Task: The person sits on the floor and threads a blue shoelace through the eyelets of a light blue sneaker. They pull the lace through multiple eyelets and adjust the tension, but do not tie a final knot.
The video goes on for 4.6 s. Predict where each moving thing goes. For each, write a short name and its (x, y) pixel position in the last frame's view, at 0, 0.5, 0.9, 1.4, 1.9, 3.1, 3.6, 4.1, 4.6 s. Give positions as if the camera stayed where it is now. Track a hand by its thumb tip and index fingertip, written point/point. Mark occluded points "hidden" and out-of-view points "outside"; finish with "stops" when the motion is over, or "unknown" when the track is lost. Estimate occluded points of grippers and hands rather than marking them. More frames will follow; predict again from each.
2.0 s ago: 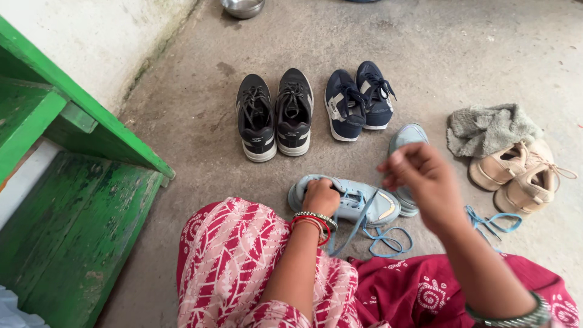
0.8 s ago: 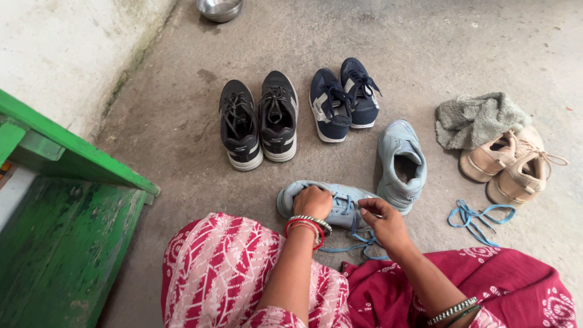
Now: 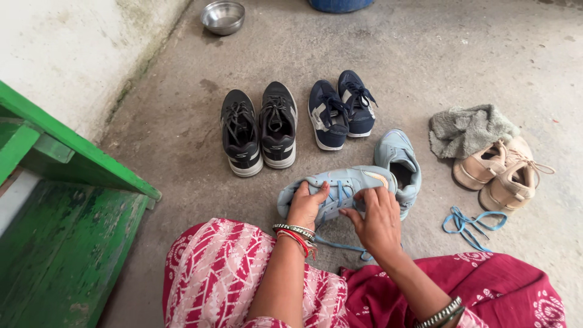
light blue sneaker: (337, 192) (321, 178) (310, 179) (304, 205) (308, 208) (308, 208) (304, 202) stops
blue shoelace: (342, 196) (361, 229) (360, 162) (361, 171) (379, 167) (402, 178) (350, 205) (341, 210) (341, 215)
left hand: (329, 184)/(325, 180) (314, 176)/(309, 171) (310, 176)/(301, 169) (314, 191)/(296, 191) (373, 151)/(386, 152) (343, 187)/(343, 180) (315, 199)/(309, 186) (310, 196)/(308, 183) (312, 193)/(310, 187)
right hand: (344, 211)/(360, 200) (350, 198)/(354, 197) (427, 130)/(415, 126) (419, 134)/(404, 126) (411, 162)/(396, 156) outside (374, 153)/(365, 146) (331, 188)/(330, 183) (324, 184)/(322, 184)

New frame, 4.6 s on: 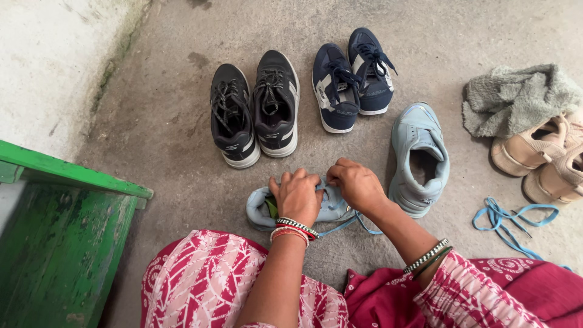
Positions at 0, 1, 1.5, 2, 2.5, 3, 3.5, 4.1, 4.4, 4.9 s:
light blue sneaker: (307, 203) (303, 207) (302, 206) (301, 205) (301, 203) (299, 202) (297, 200) (293, 192) stops
blue shoelace: (355, 217) (345, 221) (344, 221) (337, 226) (351, 225) (344, 226) (347, 225) (335, 224) (334, 220) (332, 212)
left hand: (321, 192)/(319, 185) (312, 189)/(317, 186) (310, 183)/(311, 175) (306, 179)/(306, 175) (319, 196)/(316, 195) (318, 191)/(316, 198) (314, 182)/(312, 184) (307, 181)/(305, 181) (314, 196)/(316, 190) (313, 189)/(311, 191)
right hand: (335, 181)/(332, 180) (329, 186)/(326, 179) (331, 187)/(325, 183) (324, 194)/(323, 178) (330, 190)/(337, 173) (329, 192)/(341, 178) (327, 188)/(334, 178) (327, 191)/(337, 181) (329, 190)/(340, 180) (331, 196)/(330, 180)

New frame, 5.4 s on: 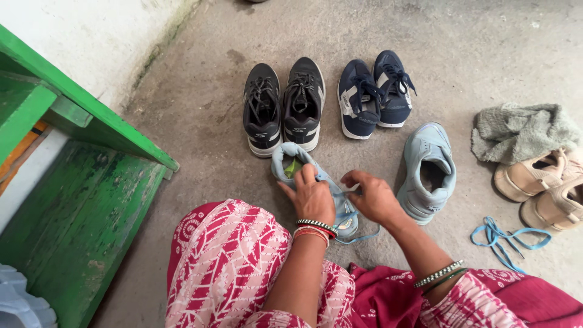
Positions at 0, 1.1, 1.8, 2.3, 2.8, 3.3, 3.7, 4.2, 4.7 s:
light blue sneaker: (319, 190) (321, 179) (325, 185) (326, 181) (322, 184) (331, 186) (334, 188) (334, 191) (328, 194)
blue shoelace: (343, 202) (348, 219) (344, 190) (349, 195) (349, 216) (349, 199) (399, 217) (389, 205) (349, 192)
left hand: (326, 186)/(326, 190) (338, 184)/(337, 186) (336, 171)/(323, 177) (343, 181)/(322, 171) (337, 174)/(329, 181) (336, 168)/(329, 176) (335, 169)/(328, 174) (339, 175)/(327, 179) (337, 173)/(329, 182)
right hand: (350, 196)/(346, 182) (345, 192)/(348, 189) (346, 200)/(350, 196) (353, 194)/(349, 186) (349, 201)/(342, 191) (370, 221)/(367, 222) (504, 262)/(498, 257) (450, 187)/(445, 184) (354, 197)/(359, 194)

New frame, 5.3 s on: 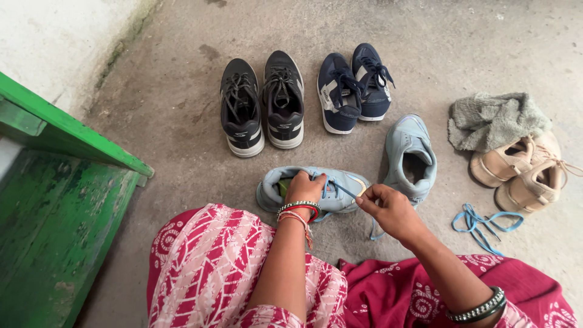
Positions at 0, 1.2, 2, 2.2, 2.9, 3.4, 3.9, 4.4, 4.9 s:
light blue sneaker: (314, 190) (317, 190) (329, 195) (328, 193) (334, 187) (345, 192) (344, 185) (345, 188) (341, 182)
blue shoelace: (346, 192) (340, 178) (337, 188) (336, 187) (340, 180) (348, 178) (345, 174) (344, 173) (333, 170)
left hand: (324, 175)/(314, 180) (327, 196)/(321, 192) (337, 200)/(327, 188) (337, 199)/(330, 186) (339, 189)/(334, 178) (346, 185)/(341, 175) (344, 180)/(338, 171) (346, 182)/(340, 173) (340, 177)/(337, 166)
right hand: (358, 201)/(366, 204) (380, 165)/(374, 155) (348, 192)/(345, 187) (349, 191)/(348, 180) (351, 183)/(351, 168) (361, 183)/(372, 169) (360, 176)/(364, 159) (360, 185)/(358, 155) (350, 181)/(349, 177)

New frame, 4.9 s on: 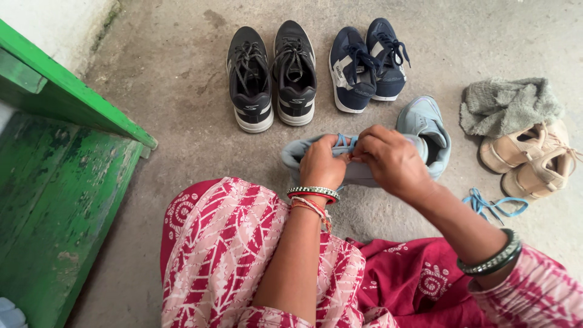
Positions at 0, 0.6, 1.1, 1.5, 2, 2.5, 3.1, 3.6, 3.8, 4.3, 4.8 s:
light blue sneaker: (351, 159) (342, 156) (364, 153) (373, 155) (380, 157) (329, 161) (336, 160) (340, 170) (340, 168) (334, 149) (341, 165)
blue shoelace: (345, 146) (371, 147) (368, 149) (369, 145) (369, 142) (377, 157) (349, 156) (417, 159) (427, 161) (366, 178) (353, 171)
left hand: (350, 155)/(347, 143) (348, 152)/(336, 141) (359, 159)/(347, 148) (357, 151)/(347, 142) (361, 148)/(352, 139) (343, 161)/(332, 153) (342, 159)/(340, 155) (346, 157)/(341, 164) (337, 149)/(338, 162) (323, 137)/(322, 137) (330, 145)/(334, 152)
right hand: (362, 158)/(362, 154) (467, 112)/(467, 113) (447, 155)/(410, 157) (435, 155)/(415, 145) (427, 164)/(409, 157) (448, 155)/(448, 154) (343, 171)/(355, 177) outside outside (415, 199)/(414, 192) (360, 179)/(358, 183)

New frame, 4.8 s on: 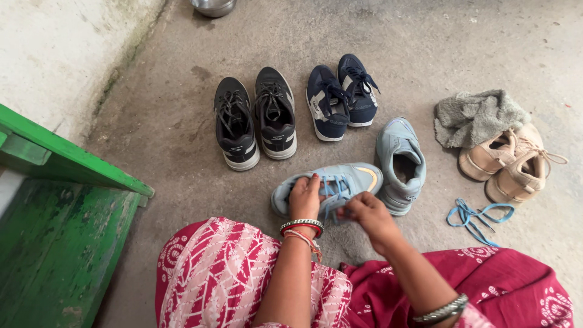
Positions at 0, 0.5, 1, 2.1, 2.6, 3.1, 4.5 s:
light blue sneaker: (328, 190) (331, 195) (344, 196) (340, 196) stops
blue shoelace: (338, 194) (360, 196) (363, 184) (346, 185) (355, 194) (365, 178) (360, 198)
left hand: (315, 173)/(320, 178) (328, 187)/(332, 189) (345, 183)/(340, 195) (340, 186)/(341, 195) (342, 181)/(341, 195) (348, 204)/(338, 194) (336, 195)/(336, 199)
right hand: (345, 201)/(344, 205) (379, 163)/(383, 182) (376, 98)/(365, 100) (348, 207)/(356, 200) (362, 166)/(360, 158) (420, 98)/(415, 93) (401, 162)/(385, 155)

